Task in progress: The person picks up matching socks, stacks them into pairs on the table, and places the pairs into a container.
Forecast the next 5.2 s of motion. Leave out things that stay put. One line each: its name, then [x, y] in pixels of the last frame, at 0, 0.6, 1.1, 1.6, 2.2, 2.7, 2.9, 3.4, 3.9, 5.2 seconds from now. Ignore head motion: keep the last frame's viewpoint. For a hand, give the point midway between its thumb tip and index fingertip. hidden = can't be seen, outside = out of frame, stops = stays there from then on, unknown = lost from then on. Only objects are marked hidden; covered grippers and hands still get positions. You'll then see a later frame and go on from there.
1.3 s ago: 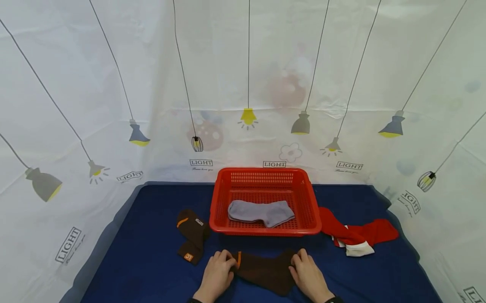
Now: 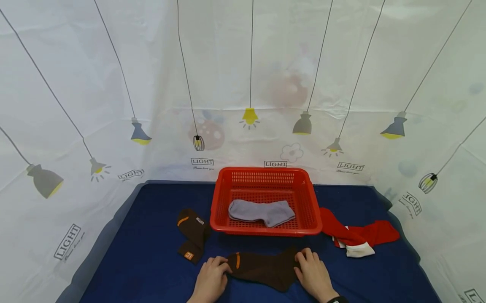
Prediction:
brown sock with orange marks: [195, 234] [195, 234] [195, 225] [196, 224] [198, 230] [205, 245] [210, 248] [228, 251] [243, 254] [264, 256]
left hand: [229, 268] [211, 240] [210, 230] [206, 230] [202, 232] [208, 238] [212, 241] [227, 245] [240, 247] [263, 248]

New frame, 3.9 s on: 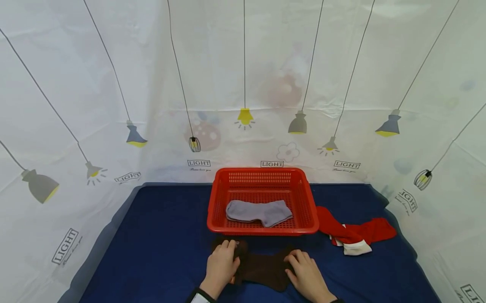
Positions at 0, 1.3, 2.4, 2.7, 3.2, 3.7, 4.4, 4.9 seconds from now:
brown sock with orange marks: [238, 254] [260, 255] [255, 255] [255, 255] [257, 254] [257, 256] [260, 260] [261, 260]
left hand: [238, 247] [261, 248] [248, 248] [248, 249] [249, 249] [248, 248] [244, 251] [245, 260]
right hand: [284, 262] [282, 264] [252, 279] [252, 283] [253, 278] [260, 275] [282, 262] [286, 264]

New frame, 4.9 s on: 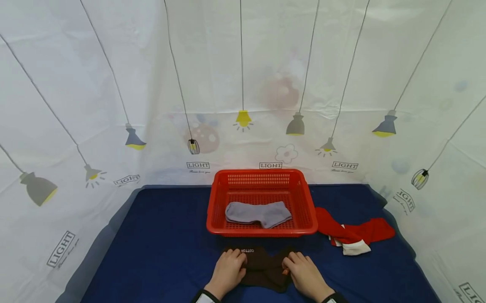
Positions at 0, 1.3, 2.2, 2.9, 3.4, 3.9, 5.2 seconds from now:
brown sock with orange marks: [260, 261] [259, 259] [259, 258] [259, 260] [263, 264] [266, 275] [263, 260]
left hand: [244, 262] [236, 259] [236, 255] [236, 253] [238, 255] [240, 262] [237, 247]
right hand: [285, 265] [277, 266] [279, 266] [281, 265] [288, 262] [294, 266] [286, 248]

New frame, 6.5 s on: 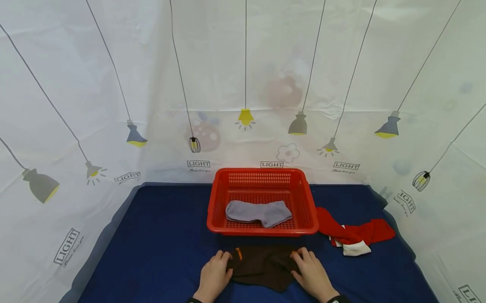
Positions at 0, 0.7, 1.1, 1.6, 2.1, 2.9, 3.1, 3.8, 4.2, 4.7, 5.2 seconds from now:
right hand: [289, 261] [295, 257] [298, 262] [301, 257] [299, 256] [285, 268] [280, 275] stops

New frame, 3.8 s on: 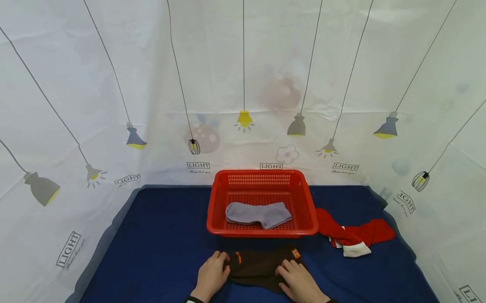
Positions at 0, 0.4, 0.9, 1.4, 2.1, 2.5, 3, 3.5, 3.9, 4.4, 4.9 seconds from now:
right hand: [277, 276] [278, 274] [277, 278] [278, 274] [279, 267] [280, 265] [281, 268] [282, 276] [279, 280] [281, 272] [291, 256]

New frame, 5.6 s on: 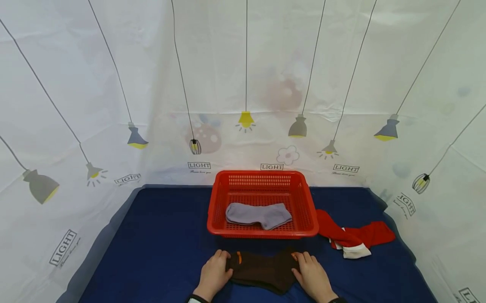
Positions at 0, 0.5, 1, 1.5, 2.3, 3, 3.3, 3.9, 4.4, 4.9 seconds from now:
brown sock with orange marks: [264, 285] [264, 284] [263, 282] [264, 275] [265, 260] [265, 237] [264, 227] [264, 215] [263, 210] [263, 209]
brown sock with orange marks: [264, 269] [264, 270] [263, 269] [264, 265] [265, 252] [265, 231] [265, 221] [264, 208] [263, 204] [263, 203]
left hand: [232, 260] [233, 262] [232, 261] [233, 257] [232, 244] [233, 223] [232, 214] [234, 202] [236, 196] [237, 194]
right hand: [292, 258] [292, 261] [292, 260] [296, 257] [300, 243] [298, 221] [295, 211] [292, 198] [288, 193] [285, 192]

